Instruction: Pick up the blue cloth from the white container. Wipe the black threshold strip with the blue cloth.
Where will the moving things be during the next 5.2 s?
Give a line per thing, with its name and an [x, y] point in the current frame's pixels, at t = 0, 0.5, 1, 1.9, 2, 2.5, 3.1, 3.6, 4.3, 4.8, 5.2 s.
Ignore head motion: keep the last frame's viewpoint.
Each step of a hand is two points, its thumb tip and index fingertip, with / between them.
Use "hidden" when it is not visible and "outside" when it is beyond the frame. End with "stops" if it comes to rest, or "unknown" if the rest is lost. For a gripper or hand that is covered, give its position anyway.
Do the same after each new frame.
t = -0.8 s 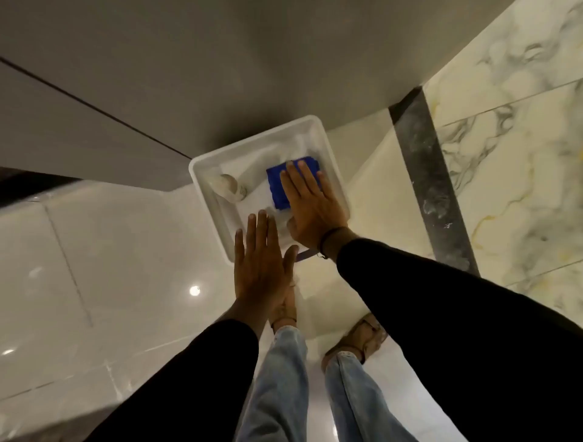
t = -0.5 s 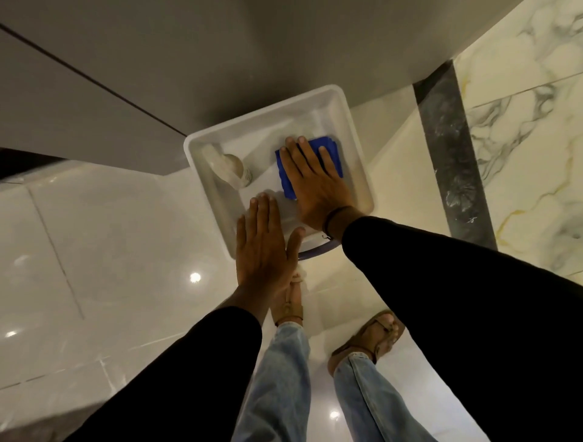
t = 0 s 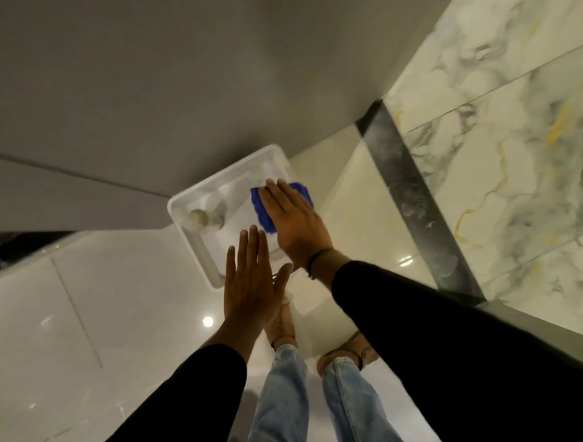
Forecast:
blue cloth: [281, 207] [462, 259] [472, 282] [458, 285] [459, 284] [454, 261] [424, 260] [452, 278] [420, 215] [405, 188] [401, 198]
left hand: [289, 263]/[259, 231] [417, 270]/[394, 230] [409, 221]/[399, 193] [372, 212]/[378, 189] [371, 212]/[378, 189] [370, 211]/[378, 190] [372, 211]/[379, 190] [369, 212]/[377, 190] [359, 189]/[358, 168] [355, 184]/[354, 163] [355, 185]/[355, 163]
right hand: [279, 221]/[266, 186] [464, 280]/[484, 242] [464, 296]/[484, 283] [444, 284]/[470, 281] [445, 282]/[471, 281] [437, 255]/[465, 255] [415, 266]/[431, 251] [443, 269]/[465, 277] [407, 202]/[434, 204] [388, 193]/[400, 173] [396, 210]/[386, 194]

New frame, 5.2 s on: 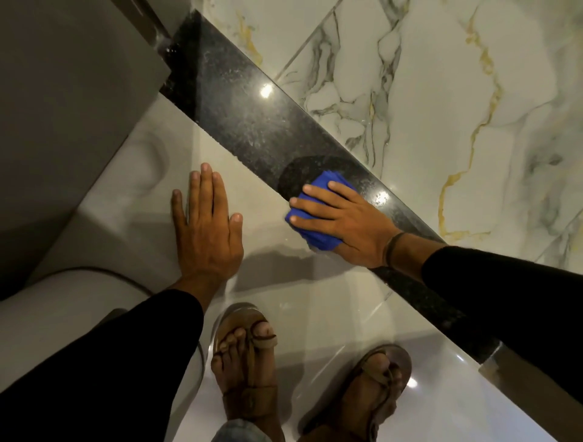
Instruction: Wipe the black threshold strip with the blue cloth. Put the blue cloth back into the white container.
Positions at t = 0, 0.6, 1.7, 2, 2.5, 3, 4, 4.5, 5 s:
blue cloth: [323, 210] [354, 273] [329, 177] [293, 138] [218, 67] [209, 109] [405, 274] outside hidden
left hand: [232, 214]/[207, 173] [232, 211]/[206, 173] [198, 195]/[166, 158] [196, 193]/[168, 158] [201, 196]/[172, 160] [198, 193]/[171, 158] [298, 252]/[278, 214] outside/[292, 358] unknown
right hand: [322, 235]/[293, 212] [357, 270]/[347, 248] [306, 163]/[346, 148] [262, 127]/[307, 106] [185, 80]/[206, 25] [188, 134]/[179, 88] [408, 297]/[378, 281] outside/[433, 441] unknown

